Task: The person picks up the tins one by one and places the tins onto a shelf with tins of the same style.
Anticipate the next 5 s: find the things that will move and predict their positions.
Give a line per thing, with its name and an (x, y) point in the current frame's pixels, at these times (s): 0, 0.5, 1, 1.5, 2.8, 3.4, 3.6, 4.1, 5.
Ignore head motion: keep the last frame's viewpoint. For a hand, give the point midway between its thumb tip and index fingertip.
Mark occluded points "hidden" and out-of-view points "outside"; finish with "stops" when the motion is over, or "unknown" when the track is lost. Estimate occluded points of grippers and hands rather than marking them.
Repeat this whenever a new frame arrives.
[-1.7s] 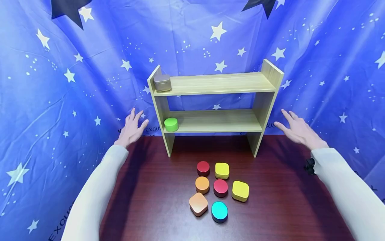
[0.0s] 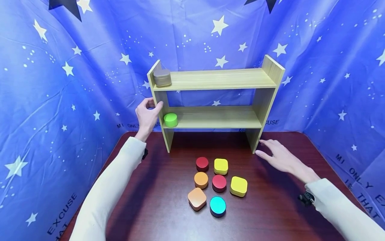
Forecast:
yellow square tin: (239, 186) (239, 186) (239, 186) (239, 186) (238, 186) (239, 175) (237, 171) (229, 163) (213, 143)
right hand: (262, 147) (254, 167) (248, 185) (244, 190) (241, 188) (241, 176) (239, 172) (230, 164) (216, 143)

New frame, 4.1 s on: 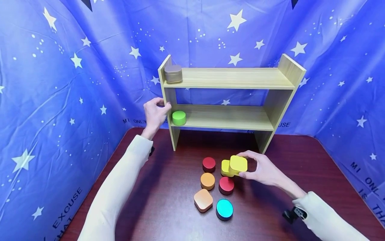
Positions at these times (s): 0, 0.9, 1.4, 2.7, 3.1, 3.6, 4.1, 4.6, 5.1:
yellow square tin: (238, 165) (223, 144) (218, 134) (207, 93) (203, 85) (201, 78) (198, 77) stops
right hand: (240, 166) (226, 144) (221, 133) (209, 91) (206, 83) (202, 75) (200, 74) (200, 74) (207, 71)

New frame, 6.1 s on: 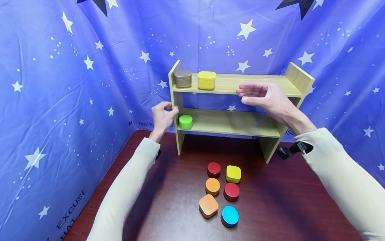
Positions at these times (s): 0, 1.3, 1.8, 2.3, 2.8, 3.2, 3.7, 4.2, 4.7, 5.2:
right hand: (243, 93) (248, 144) (245, 157) (243, 165) (241, 170) (240, 173) (237, 174) (236, 174) (237, 173) (237, 170)

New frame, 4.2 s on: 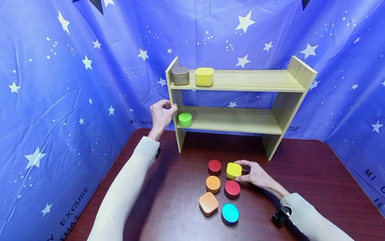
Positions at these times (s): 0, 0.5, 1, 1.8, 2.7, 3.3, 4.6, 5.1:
yellow square tin: (233, 171) (234, 170) (234, 168) (232, 156) (232, 138) (234, 126) (236, 83) (232, 78)
right hand: (237, 172) (238, 171) (238, 169) (236, 156) (237, 137) (239, 125) (239, 80) (235, 74)

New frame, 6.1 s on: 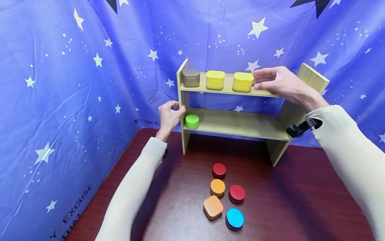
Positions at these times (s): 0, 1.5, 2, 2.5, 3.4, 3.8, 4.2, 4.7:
right hand: (255, 80) (258, 127) (245, 143) (231, 166) (220, 192) (218, 196) (216, 201) (214, 210)

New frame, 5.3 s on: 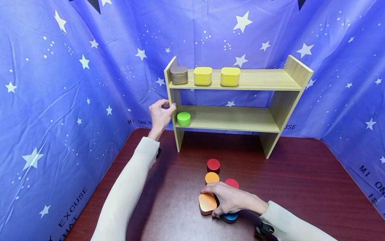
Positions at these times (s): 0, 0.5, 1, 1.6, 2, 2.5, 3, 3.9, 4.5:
orange square tin: (208, 204) (207, 204) (207, 198) (215, 183) (220, 175) (228, 158) (237, 137) (256, 98) (261, 81)
right hand: (209, 205) (208, 205) (209, 199) (217, 185) (221, 176) (231, 158) (239, 137) (257, 96) (262, 78)

